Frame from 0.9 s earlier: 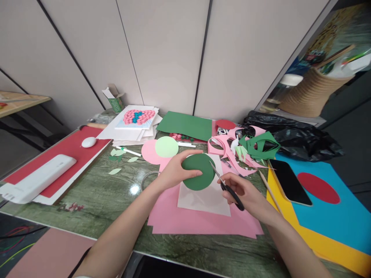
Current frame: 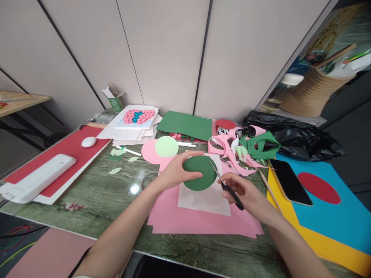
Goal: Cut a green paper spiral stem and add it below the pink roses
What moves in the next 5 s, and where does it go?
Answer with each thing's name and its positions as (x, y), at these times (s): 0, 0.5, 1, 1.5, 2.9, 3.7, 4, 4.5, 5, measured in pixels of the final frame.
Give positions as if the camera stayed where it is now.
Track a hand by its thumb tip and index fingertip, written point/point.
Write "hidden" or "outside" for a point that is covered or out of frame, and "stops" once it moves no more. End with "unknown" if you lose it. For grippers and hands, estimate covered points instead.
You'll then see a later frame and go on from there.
dark green paper circle: (199, 173) (198, 171) (199, 175) (199, 173) (199, 172) (198, 171) (198, 170) (196, 162) (198, 164)
black-handled scissors: (224, 185) (224, 185) (225, 185) (225, 185) (226, 184) (226, 186) (225, 185) (229, 178) (227, 180)
left hand: (201, 174)/(205, 154) (200, 173)/(203, 153) (202, 177)/(209, 158) (200, 175)/(205, 155) (200, 174)/(205, 155) (198, 173)/(205, 153) (198, 171)/(203, 152) (196, 160)/(195, 146) (199, 163)/(198, 148)
right hand: (220, 191)/(220, 186) (221, 192)/(221, 186) (220, 192)/(221, 186) (222, 191)/(222, 186) (223, 192)/(223, 186) (223, 193)/(222, 187) (222, 194)/(221, 186) (225, 184)/(225, 180) (223, 185)/(223, 181)

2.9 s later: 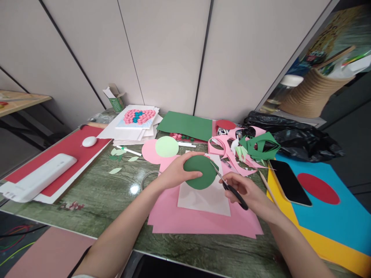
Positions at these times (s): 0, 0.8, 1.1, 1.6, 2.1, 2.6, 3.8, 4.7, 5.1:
dark green paper circle: (199, 172) (198, 171) (198, 170) (196, 162) (199, 164) stops
left hand: (200, 174)/(205, 155) (199, 173)/(205, 153) (198, 171)/(203, 152) (196, 160)/(196, 146) (199, 163)/(198, 148) stops
right hand: (223, 192)/(223, 187) (223, 193)/(222, 187) (222, 194)/(221, 187) (225, 184)/(225, 180) (223, 186)/(223, 181) stops

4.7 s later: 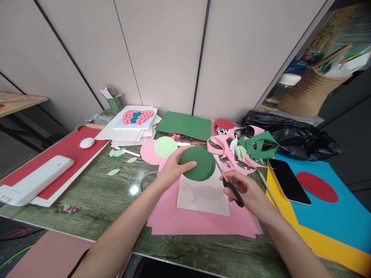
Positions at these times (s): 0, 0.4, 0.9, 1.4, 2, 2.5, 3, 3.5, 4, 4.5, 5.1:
black-handled scissors: (226, 181) (227, 182) (226, 182) (226, 182) (225, 182) (226, 182) (225, 182) (225, 183) (225, 182) (243, 163) (256, 156)
right hand: (222, 187)/(222, 182) (222, 187)/(222, 182) (222, 187)/(222, 183) (222, 187)/(221, 183) (221, 188)/(221, 184) (221, 188)/(221, 184) (221, 188)/(221, 184) (221, 188)/(221, 184) (221, 189)/(221, 184) (241, 166)/(239, 165) (260, 155)/(248, 156)

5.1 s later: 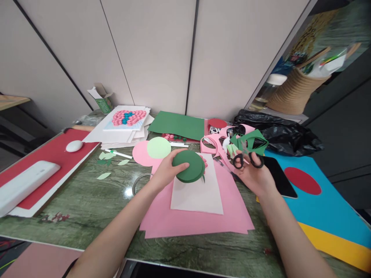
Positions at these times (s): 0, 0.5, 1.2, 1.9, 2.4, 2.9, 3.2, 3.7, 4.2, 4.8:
dark green paper circle: (188, 166) (184, 158) (192, 168) stops
black-handled scissors: (246, 154) (213, 180) (216, 181) (216, 181) (215, 181) stops
left hand: (187, 163)/(188, 150) (184, 157)/(182, 144) (192, 168)/(193, 151) (190, 169)/(194, 153) (190, 169)/(194, 153) stops
right hand: (250, 153)/(239, 155) (214, 182)/(214, 177) (216, 183)/(217, 178) (213, 186)/(217, 178) (213, 187)/(217, 179) (213, 186)/(218, 180) (212, 186)/(217, 180) (212, 186)/(219, 180) (210, 187)/(217, 179) (209, 184)/(217, 179)

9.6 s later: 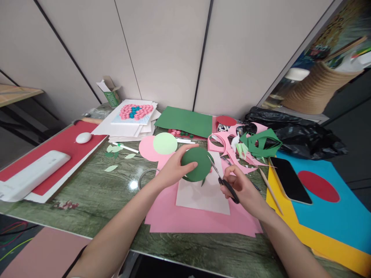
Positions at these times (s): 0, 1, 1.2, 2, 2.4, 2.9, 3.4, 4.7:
left hand: (195, 163)/(200, 146) (198, 166)/(203, 149) (198, 165)/(202, 149) (196, 163)/(201, 147) (197, 163)/(202, 148) (198, 167)/(205, 152) (196, 165)/(202, 149) (197, 168)/(204, 152)

